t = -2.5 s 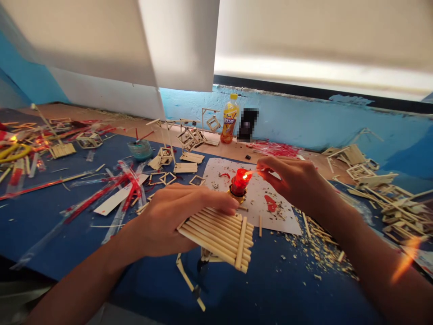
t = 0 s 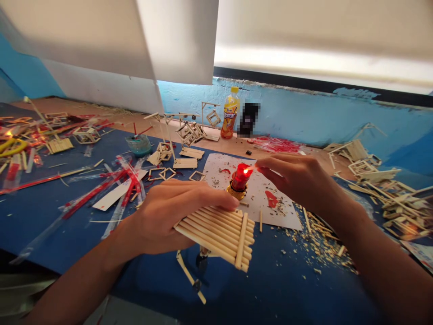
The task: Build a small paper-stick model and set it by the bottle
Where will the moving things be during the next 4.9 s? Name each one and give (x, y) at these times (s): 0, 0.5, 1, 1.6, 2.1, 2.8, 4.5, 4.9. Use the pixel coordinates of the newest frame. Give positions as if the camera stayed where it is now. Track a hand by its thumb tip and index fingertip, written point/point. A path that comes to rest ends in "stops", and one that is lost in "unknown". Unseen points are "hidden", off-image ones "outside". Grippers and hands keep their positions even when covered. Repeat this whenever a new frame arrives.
paper-stick model with slatted base and hanging cube: (212, 241) (211, 241) (213, 252) (214, 257) (215, 261) (216, 264) (216, 270) (212, 238)
short translucent glue stick: (253, 167) (260, 164) (258, 229) (250, 236) (243, 237) (245, 235) (247, 235) (261, 177)
left hand: (230, 243)/(246, 209) (230, 240)/(237, 206) (227, 239)/(243, 205) (227, 242)/(242, 213) (230, 253)/(248, 217) (229, 251)/(255, 214) (220, 245)/(250, 200) (224, 219)/(235, 166)
right hand: (264, 170)/(258, 174) (268, 169)/(267, 168) (273, 235)/(275, 223) (266, 242)/(260, 232) (261, 243)/(258, 245) (252, 228)/(253, 222) (278, 268)/(256, 249) (278, 176)/(279, 174)

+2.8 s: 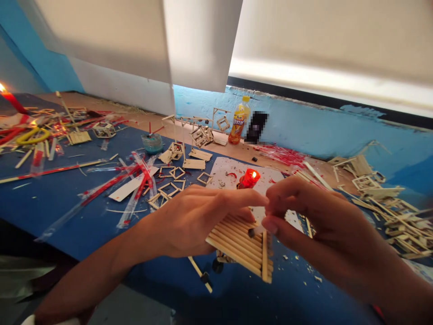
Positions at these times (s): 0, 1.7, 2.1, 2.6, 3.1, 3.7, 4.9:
paper-stick model with slatted base and hanging cube: (235, 249) (235, 255) (226, 231) (223, 217) (226, 219) (227, 222) (235, 239)
short translucent glue stick: (258, 229) (265, 226) (274, 180) (266, 170) (261, 171) (261, 171) (257, 209)
left hand: (245, 241)/(273, 209) (234, 237)/(269, 196) (237, 216)/(250, 169) (221, 203)/(241, 176) (223, 209)/(245, 181) (228, 213)/(242, 185) (237, 231)/(247, 199)
right hand: (265, 225)/(268, 218) (291, 256)/(276, 234) (290, 180)/(291, 178) (275, 170)/(274, 165) (271, 173)/(266, 174) (270, 174)/(265, 175) (296, 227)/(268, 221)

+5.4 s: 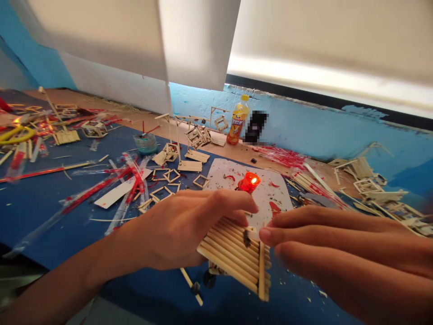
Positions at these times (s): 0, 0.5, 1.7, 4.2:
short translucent glue stick: (254, 235) (262, 241) (268, 227) hidden
left hand: (233, 245)/(249, 213) (227, 238)/(255, 211) (227, 235)/(249, 219) unknown
right hand: (310, 294)/(267, 257) (271, 256)/(261, 230) (302, 245)/(280, 232) (384, 282)/(373, 267)

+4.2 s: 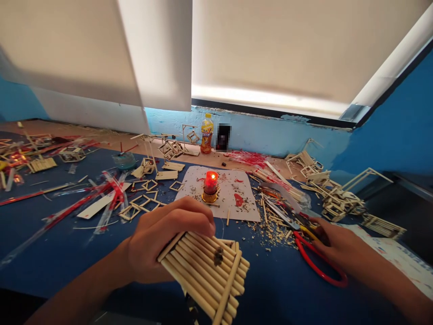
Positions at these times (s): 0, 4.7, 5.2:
left hand: (211, 263)/(214, 236) (209, 268)/(207, 248) (198, 256)/(206, 247)

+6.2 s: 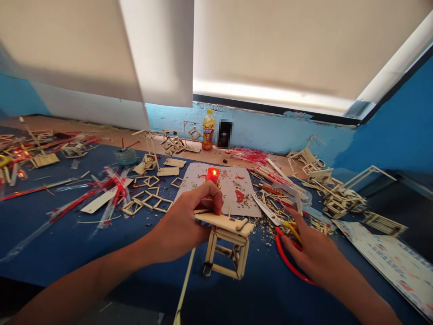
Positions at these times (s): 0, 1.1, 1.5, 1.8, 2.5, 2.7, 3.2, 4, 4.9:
paper-stick model with slatted base and hanging cube: (222, 242) (254, 249) (256, 257) (251, 253) (249, 254) (251, 254) (249, 255) (236, 245) (237, 246)
scissors with red and yellow handles: (284, 228) (319, 260) stops
left hand: (226, 233)/(218, 213) (224, 242)/(234, 228) (218, 244)/(235, 235) (220, 229)/(233, 228) (219, 228)/(234, 222) (225, 227)/(234, 223) (225, 223)/(240, 227) (228, 189)/(239, 187) (225, 183)/(242, 184)
right hand: (284, 230)/(284, 208) (275, 263)/(277, 201) (269, 289)/(277, 214) (258, 293)/(278, 218) (251, 289)/(269, 227) (252, 288)/(263, 226) (247, 288)/(260, 229) (244, 273)/(250, 208) (271, 317)/(245, 201)

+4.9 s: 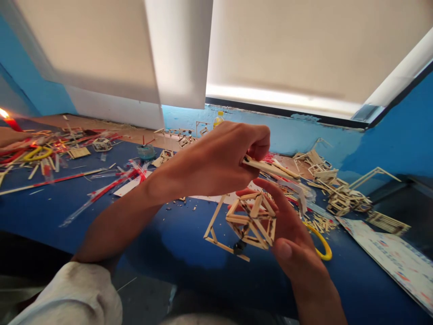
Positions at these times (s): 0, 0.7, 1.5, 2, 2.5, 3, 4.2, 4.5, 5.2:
paper-stick model with slatted base and hanging cube: (250, 209) (248, 203) (245, 176) (240, 177) (237, 192) (243, 192) (248, 183) (227, 166) (207, 122)
left hand: (241, 166)/(255, 164) (234, 159)/(251, 157) (226, 140)/(215, 135) (222, 186)/(194, 171) (228, 222)/(190, 186) (256, 232)/(245, 155) (251, 187)/(245, 165) (227, 158)/(220, 140) (200, 108)/(200, 115)
right hand: (275, 239)/(256, 180) (264, 252)/(245, 182) (260, 211)/(279, 193) (280, 196)/(290, 181) (277, 200)/(279, 189) (276, 201)/(282, 193) (283, 185)/(290, 166) (260, 141)/(257, 117) (215, 85)/(204, 75)

